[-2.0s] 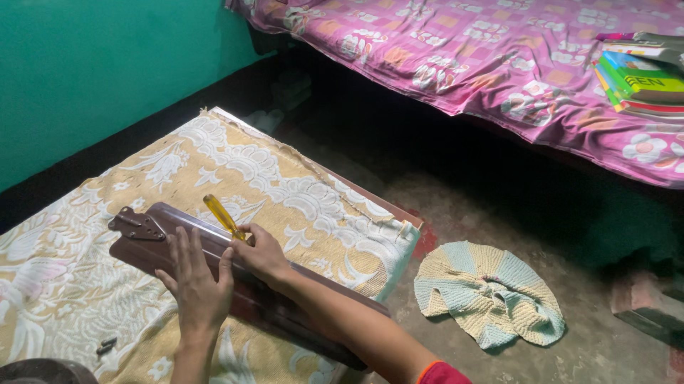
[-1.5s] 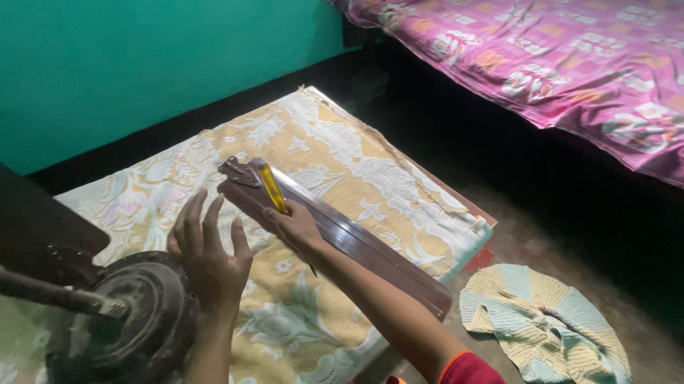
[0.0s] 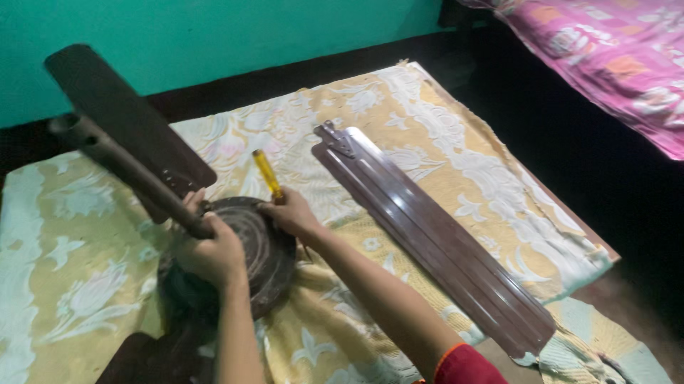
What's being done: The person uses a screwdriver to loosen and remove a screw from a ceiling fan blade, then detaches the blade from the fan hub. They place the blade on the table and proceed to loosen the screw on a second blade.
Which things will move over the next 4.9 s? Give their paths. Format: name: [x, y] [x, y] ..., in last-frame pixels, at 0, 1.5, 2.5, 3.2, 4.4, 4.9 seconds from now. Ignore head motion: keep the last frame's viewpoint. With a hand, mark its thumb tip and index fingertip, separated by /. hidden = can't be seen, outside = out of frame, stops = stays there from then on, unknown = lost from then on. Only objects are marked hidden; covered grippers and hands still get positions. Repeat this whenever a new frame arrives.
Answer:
yellow-handled screwdriver: [275, 189] [341, 166] [262, 160] [282, 178] [282, 139] [280, 153]
brown ceiling fan with downrod: [227, 259] [237, 274] [238, 265] [239, 264] [225, 264] [225, 264]
left hand: [205, 215]/[200, 194] [224, 224]/[219, 226] [220, 224]/[221, 215] [222, 231]/[207, 218] [244, 217]/[204, 187] [238, 205]/[230, 181]
right hand: [259, 204]/[272, 204] [316, 170]/[319, 170] [272, 169]/[267, 164] [289, 190]/[289, 175] [294, 153]/[278, 151] [282, 169]/[269, 158]

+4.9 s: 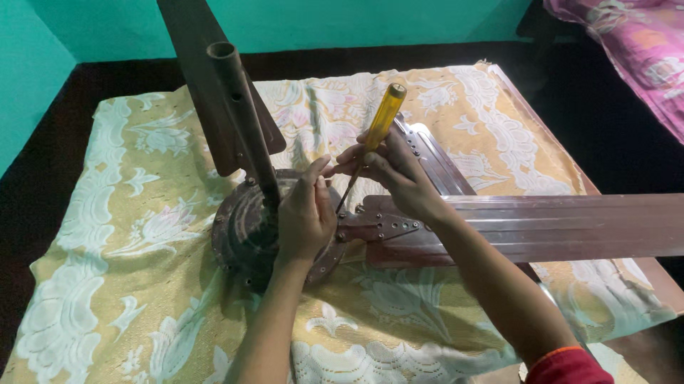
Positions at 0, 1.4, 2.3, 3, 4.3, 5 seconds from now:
yellow-handled screwdriver: [372, 139] [357, 139] [360, 136] [355, 137] [341, 164] [352, 149]
left hand: [320, 180]/[320, 155] [329, 175]/[320, 146] [326, 176]/[320, 147] [326, 175]/[321, 148] [350, 188]/[336, 159] [330, 185]/[305, 138]
right hand: [370, 155]/[358, 141] [359, 158]/[343, 144] [360, 158]/[345, 142] [356, 158]/[340, 141] [329, 132]/[327, 99] [330, 146]/[350, 97]

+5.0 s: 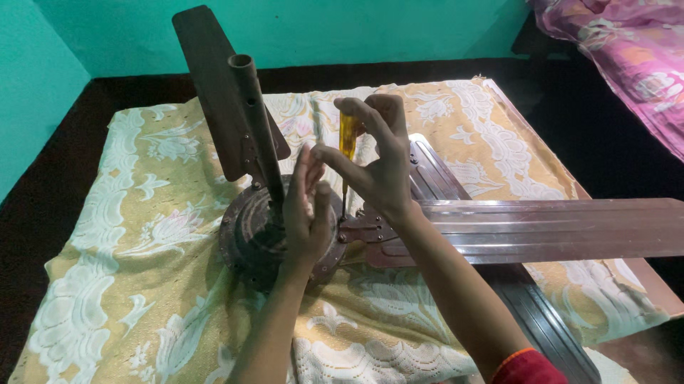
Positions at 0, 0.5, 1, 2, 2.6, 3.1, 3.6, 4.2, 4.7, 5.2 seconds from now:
yellow-handled screwdriver: [346, 151] [349, 130] [345, 136] [350, 128] [345, 133] [336, 137] [345, 134] [341, 130] [342, 138] [344, 139]
left hand: [327, 185]/[305, 144] [353, 162]/[350, 134] [353, 165]/[339, 134] [346, 156]/[343, 128] [348, 164]/[328, 123] [347, 164]/[339, 141] [350, 164]/[334, 153] [348, 156]/[329, 142] [345, 163]/[331, 143] [346, 163]/[343, 132]
right hand: [327, 149]/[343, 106] [345, 128]/[362, 91] [344, 130]/[362, 87] [339, 125]/[361, 83] [327, 133]/[348, 84] [320, 135]/[344, 79] [331, 136]/[359, 82] [334, 124]/[365, 72] [335, 131]/[360, 84] [342, 132]/[357, 84]

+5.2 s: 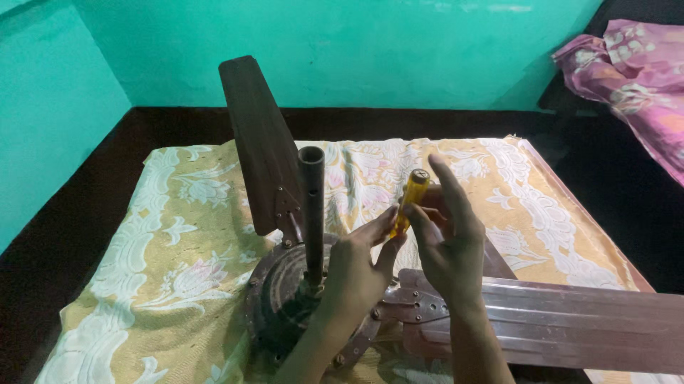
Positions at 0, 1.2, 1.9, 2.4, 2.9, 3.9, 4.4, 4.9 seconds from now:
left hand: [403, 237]/[402, 203] [400, 235]/[394, 217] [399, 235]/[387, 211] [402, 230]/[386, 209] [405, 234]/[384, 205] [399, 241]/[402, 207] [399, 220]/[394, 203] [398, 243]/[400, 214]
right hand: [406, 208]/[428, 159] [393, 216]/[421, 169] [398, 207]/[433, 157] [400, 209]/[435, 157] [399, 211]/[428, 162] [400, 208]/[433, 159] [401, 205]/[410, 168] [395, 208]/[421, 160]

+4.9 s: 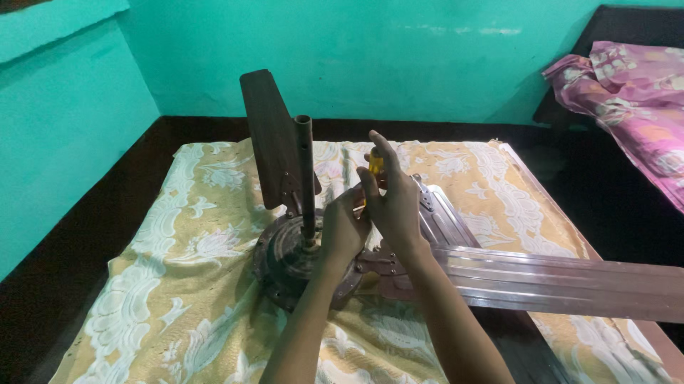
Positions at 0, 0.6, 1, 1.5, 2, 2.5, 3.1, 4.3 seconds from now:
yellow-handled screwdriver: [372, 187] [368, 185] [369, 183] [372, 190] [378, 189] [342, 189] [343, 190] [373, 208]
small metal screw: hidden hidden hidden hidden hidden [352, 252] [372, 233] hidden
left hand: [371, 205]/[372, 182] [375, 200]/[360, 190] [377, 195]/[372, 188] [378, 200]/[370, 184] [382, 200]/[376, 191] [352, 195]/[341, 186] [353, 197]/[346, 188] [377, 218]/[371, 202]
right hand: [362, 170]/[377, 132] [360, 174]/[375, 143] [364, 169]/[381, 145] [368, 175]/[379, 144] [376, 176]/[392, 144] [354, 256]/[351, 252] [383, 229]/[371, 224] [361, 257]/[357, 244]

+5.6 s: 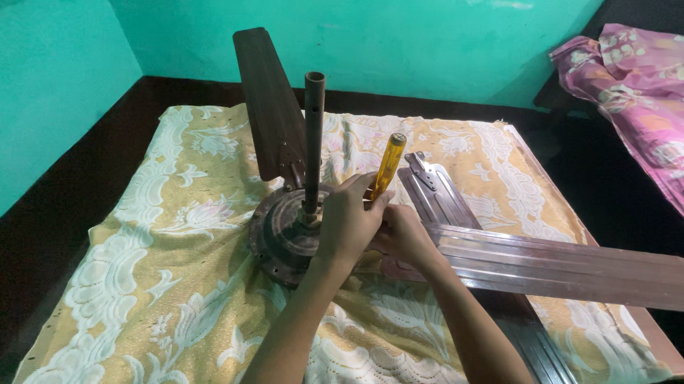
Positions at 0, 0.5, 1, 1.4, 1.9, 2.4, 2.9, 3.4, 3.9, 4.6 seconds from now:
yellow-handled screwdriver: [384, 179] [385, 179] [388, 192] [387, 195] [387, 193] [380, 184] [380, 184] [382, 193] [381, 190] [376, 196]
left hand: [392, 191]/[382, 174] [392, 192]/[381, 178] [389, 199]/[387, 191] [395, 203]/[392, 192] [393, 200]/[390, 190] [383, 194]/[380, 184] [390, 193]/[383, 189] [390, 200]/[393, 182] [381, 203]/[390, 182] [376, 203]/[390, 190]
right hand: [365, 234]/[370, 226] [367, 233]/[369, 225] [394, 122]/[393, 139] [399, 144]/[391, 157] [404, 146]/[395, 156] [389, 148]/[378, 153] [386, 127]/[386, 153] [389, 120]/[387, 134] [393, 145]/[388, 138] [390, 149]/[381, 144]

